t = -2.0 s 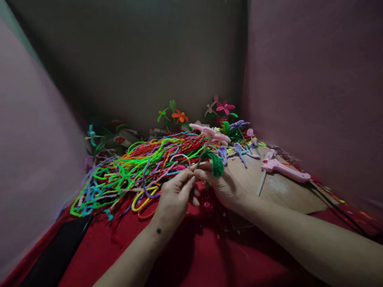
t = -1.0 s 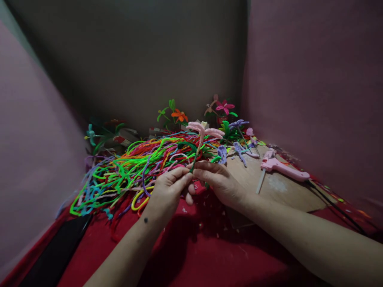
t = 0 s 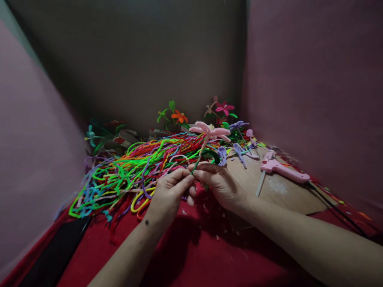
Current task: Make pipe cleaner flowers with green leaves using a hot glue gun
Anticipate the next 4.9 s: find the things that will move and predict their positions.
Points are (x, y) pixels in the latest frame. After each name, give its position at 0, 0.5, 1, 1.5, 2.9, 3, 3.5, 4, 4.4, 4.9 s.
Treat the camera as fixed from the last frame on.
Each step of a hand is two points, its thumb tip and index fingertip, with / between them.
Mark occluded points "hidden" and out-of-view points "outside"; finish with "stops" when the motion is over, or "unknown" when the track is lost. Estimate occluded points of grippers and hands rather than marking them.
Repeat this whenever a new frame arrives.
pink pipe cleaner flower with green leaf: (206, 140) (212, 143) (200, 136) (207, 142) (210, 141) (210, 141) (199, 139) (205, 142) (217, 147) (222, 148)
left hand: (196, 178)/(196, 181) (198, 182)/(200, 183) (197, 178)/(197, 184) (196, 181)/(198, 180) (196, 175)/(196, 180) (197, 176)/(199, 180) (195, 175)/(194, 179) (199, 183)/(198, 189) (202, 187)/(206, 193) (207, 189)/(204, 189)
right hand: (194, 173)/(188, 170) (196, 172)/(194, 173) (195, 173)/(188, 169) (194, 173)/(190, 173) (195, 172)/(191, 179) (196, 171)/(194, 179) (196, 168)/(193, 177) (204, 184)/(200, 180) (205, 186)/(198, 181) (204, 182)/(202, 182)

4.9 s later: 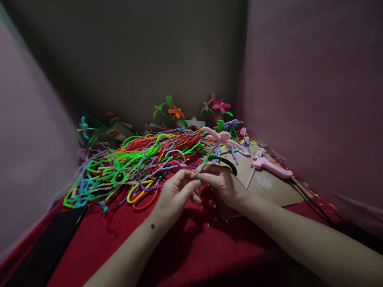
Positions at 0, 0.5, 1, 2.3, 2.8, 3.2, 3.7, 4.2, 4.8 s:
pink pipe cleaner flower with green leaf: (215, 145) (206, 143) (198, 152) (204, 162) (204, 162) (204, 162) (204, 162) (204, 161) (201, 163)
scissors with red and yellow handles: (143, 193) (143, 193) (143, 193) (138, 203) (108, 232) (135, 232) (175, 232) (179, 224) (180, 222)
left hand: (200, 182)/(198, 182) (200, 181)/(200, 187) (190, 182)/(188, 188) (123, 214)/(126, 216) (102, 246)/(108, 237) unknown
right hand: (198, 175)/(196, 176) (197, 176)/(194, 179) (196, 181)/(192, 188) (197, 182)/(195, 189) (197, 184)/(195, 190) (199, 184)/(194, 189) (200, 186)/(194, 188) (198, 182)/(197, 193) (201, 187)/(200, 193)

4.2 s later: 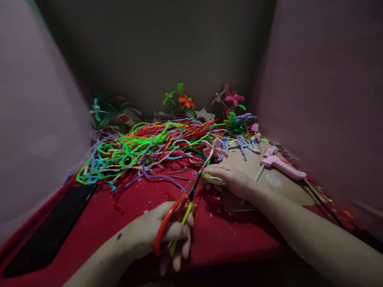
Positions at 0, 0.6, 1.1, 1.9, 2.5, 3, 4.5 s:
scissors with red and yellow handles: (183, 210) (185, 208) (153, 204) (149, 188) stops
yellow tape roll: (215, 179) (215, 180) (214, 178) (220, 178) (218, 180) hidden (231, 192)
left hand: (192, 231)/(192, 226) (197, 226)/(190, 224) (162, 214)/(158, 217) (199, 181)/(196, 175) (204, 177)/(205, 173) (204, 178)/(208, 180) (202, 190)/(198, 193)
right hand: (205, 172)/(202, 183) (207, 177)/(205, 183) (208, 176)/(200, 180) (211, 173)/(202, 179) (211, 178)/(204, 178) (208, 182)/(202, 182) (226, 201)/(223, 189)

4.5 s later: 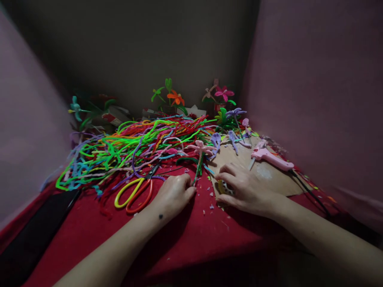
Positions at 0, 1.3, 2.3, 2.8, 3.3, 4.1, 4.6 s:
pink pipe cleaner flower with green leaf: (200, 154) (190, 138) (195, 140) (201, 143) (204, 141) (197, 133) (187, 141)
yellow tape roll: (223, 187) (240, 183) stops
left hand: (194, 187)/(191, 192) (185, 178)/(187, 179) (190, 181)/(191, 181) (189, 173)/(185, 179) (189, 171)/(184, 177) (173, 161)/(171, 151) (172, 161)/(172, 160)
right hand: (219, 197)/(216, 185) (186, 169)/(191, 173) (186, 169)/(193, 174) (185, 171)/(191, 178) (185, 170)/(191, 174) (193, 164)/(188, 166) (190, 174)/(188, 174)

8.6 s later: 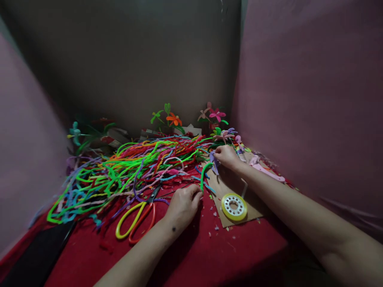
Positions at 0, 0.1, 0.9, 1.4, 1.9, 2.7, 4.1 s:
lavender pipe cleaner petal: (214, 161) (214, 160) (201, 185) (219, 159) (220, 161) (221, 165) hidden
lavender pipe cleaner petal: hidden hidden (215, 156) hidden hidden (223, 143) (221, 169)
left hand: (201, 193)/(203, 200) (201, 190)/(202, 196) (209, 192)/(203, 204) (204, 177)/(201, 180) (221, 156)/(216, 153) (218, 152)/(215, 153) (218, 175)/(213, 182)
right hand: (215, 155)/(213, 156) (216, 153)/(214, 155) (198, 175)/(202, 182) (221, 154)/(218, 153) unknown

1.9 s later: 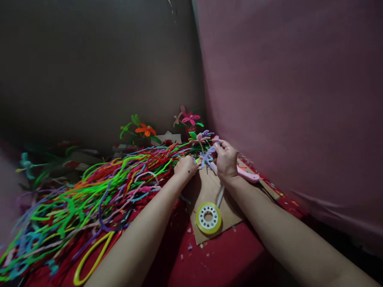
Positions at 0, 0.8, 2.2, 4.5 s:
lavender pipe cleaner petal: (194, 171) (197, 174) hidden (191, 193)
lavender pipe cleaner petal: hidden (190, 153) (177, 189) (149, 202)
pink hot glue gun: (247, 175) (247, 175) (247, 175) (198, 167)
left hand: (199, 162)/(195, 160) (192, 160)/(189, 162) (185, 191)/(182, 199) (167, 204)/(171, 207)

